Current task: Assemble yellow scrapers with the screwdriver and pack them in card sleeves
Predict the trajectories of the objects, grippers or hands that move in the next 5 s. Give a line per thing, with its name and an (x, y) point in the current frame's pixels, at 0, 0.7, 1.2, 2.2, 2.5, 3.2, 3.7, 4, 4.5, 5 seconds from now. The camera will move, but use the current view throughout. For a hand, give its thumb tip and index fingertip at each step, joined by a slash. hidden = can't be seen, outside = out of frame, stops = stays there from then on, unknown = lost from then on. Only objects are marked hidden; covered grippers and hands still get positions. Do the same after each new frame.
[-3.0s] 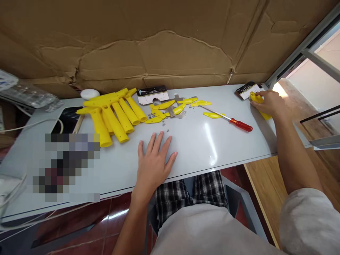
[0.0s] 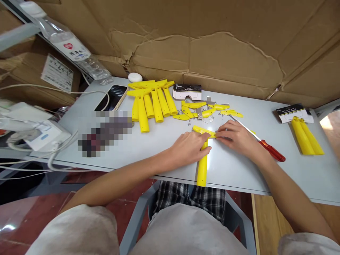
yellow T-shaped scraper handle: (202, 160) (208, 149) (208, 149) (208, 149) (208, 149) (208, 149) (208, 149) (208, 149) (211, 154) (210, 155)
metal scraper blade: hidden hidden hidden hidden hidden (209, 102) (220, 102) (218, 115) (208, 125) (206, 125)
left hand: (208, 147)/(207, 139) (201, 139)/(202, 134) (180, 118)/(177, 113) (174, 144)/(175, 135) (174, 144)/(175, 135) (173, 144)/(175, 135) (189, 130)/(192, 123) (198, 130)/(199, 126) (196, 128)/(200, 121) (194, 128)/(197, 123)
right hand: (216, 138)/(214, 138) (225, 125)/(222, 124) (252, 118)/(250, 114) (249, 122)/(249, 116) (245, 113)/(243, 112) (212, 106)/(212, 105) (226, 110)/(228, 108) (227, 119)/(226, 116) (217, 128)/(216, 125) (216, 126)/(216, 125)

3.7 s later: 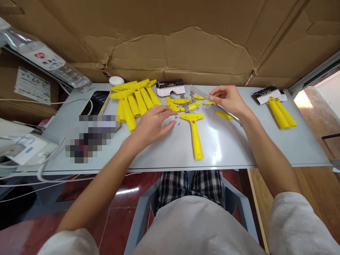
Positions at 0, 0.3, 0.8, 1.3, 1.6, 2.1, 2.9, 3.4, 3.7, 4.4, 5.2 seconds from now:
yellow T-shaped scraper handle: (195, 136) (195, 136) (197, 141) (199, 143) (199, 143) (201, 144) (200, 143) (200, 143) (196, 146) stops
metal scraper blade: (201, 93) (200, 105) (192, 116) (192, 117) (191, 119) (189, 121) (192, 121) stops
left hand: (175, 122)/(177, 116) (185, 122)/(186, 119) (182, 120)/(185, 113) (180, 120)/(183, 116) (181, 121)/(184, 118) (177, 120)/(183, 112) (183, 123)/(186, 122) stops
right hand: (207, 100)/(209, 98) (208, 107)/(208, 105) (201, 116)/(200, 115) (200, 115)/(200, 115) (198, 122)/(198, 119) (200, 123)/(198, 121) (202, 122)/(198, 122) (207, 118)/(198, 122) (204, 124)/(200, 125) (204, 126)/(200, 127) (206, 126)/(201, 123)

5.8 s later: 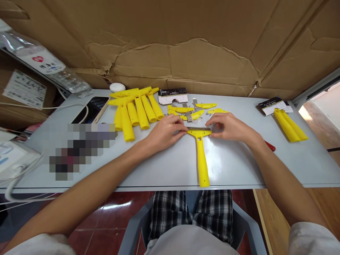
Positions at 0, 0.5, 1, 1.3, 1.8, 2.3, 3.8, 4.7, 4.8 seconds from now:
yellow T-shaped scraper handle: (201, 157) (202, 156) (202, 159) (202, 159) (203, 160) (203, 160) (208, 159) (202, 157) (202, 158)
right hand: (211, 135)/(205, 128) (212, 126)/(207, 126) (210, 127)/(208, 129) (213, 131)/(212, 131) (210, 127)/(210, 126) (208, 134)/(207, 131) (208, 137)/(205, 135) stops

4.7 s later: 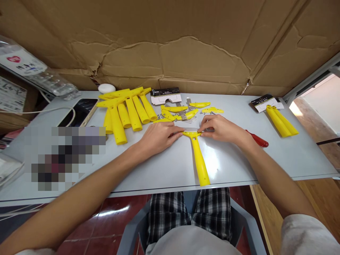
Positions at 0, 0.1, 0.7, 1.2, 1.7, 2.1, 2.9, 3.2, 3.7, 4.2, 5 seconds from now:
left hand: (181, 133)/(183, 130) (181, 133)/(183, 131) (181, 132)/(181, 131) (181, 132)/(181, 131) (180, 132)/(181, 131) (180, 133)/(182, 130) (164, 115)/(166, 114) (162, 113)/(163, 113) (162, 114)/(164, 113) (161, 113)/(164, 112) (160, 112)/(166, 111)
right hand: (202, 134)/(198, 134) (202, 134)/(197, 133) (205, 133)/(202, 132) (205, 132)/(200, 128) (205, 133)/(198, 125) (205, 133)/(199, 125) (218, 113)/(215, 110) (223, 112)/(220, 112) (225, 112)/(222, 111) (226, 111)/(225, 105) (226, 111)/(222, 104)

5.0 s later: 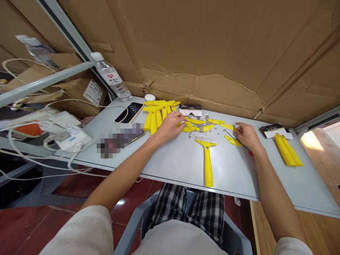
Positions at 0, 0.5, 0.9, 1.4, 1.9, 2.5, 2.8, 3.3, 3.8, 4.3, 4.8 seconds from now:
curved yellow clamp plate: (228, 127) (216, 129) (203, 136) (203, 134) (203, 135) (205, 137) (206, 138) (206, 140) stops
left hand: (184, 123)/(188, 122) (194, 131)/(198, 125) (199, 138)/(200, 134) (198, 134)/(199, 133) (196, 135)/(199, 131) (198, 137)/(198, 134) (197, 138)/(198, 134) (196, 137)/(198, 135) stops
right hand: (236, 131)/(234, 124) (224, 130)/(219, 129) (214, 136)/(210, 136) (213, 138)/(210, 137) (213, 139)/(212, 138) (215, 140)/(215, 140) (215, 141)/(214, 138) (217, 142)/(214, 141) stops

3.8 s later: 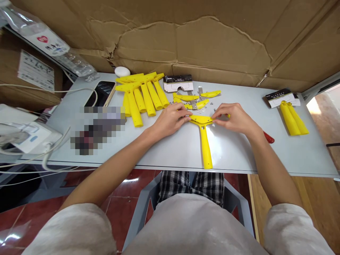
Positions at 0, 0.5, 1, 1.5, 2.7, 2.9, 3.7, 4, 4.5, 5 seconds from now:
left hand: (190, 118)/(192, 116) (189, 119)/(192, 117) (189, 118)/(191, 117) (188, 118)/(191, 117) (190, 121)/(191, 117) (190, 123)/(192, 118) (189, 121)/(192, 121) (189, 119)/(190, 120) (181, 126)/(183, 122) (184, 138)/(184, 125)
right hand: (214, 121)/(211, 120) (215, 120)/(210, 120) (215, 120)/(210, 121) (216, 120)/(210, 121) (218, 119)/(212, 119) (210, 127)/(206, 120) (210, 124)/(206, 124) (209, 123)/(206, 124) (224, 121)/(221, 120) (221, 141)/(223, 127)

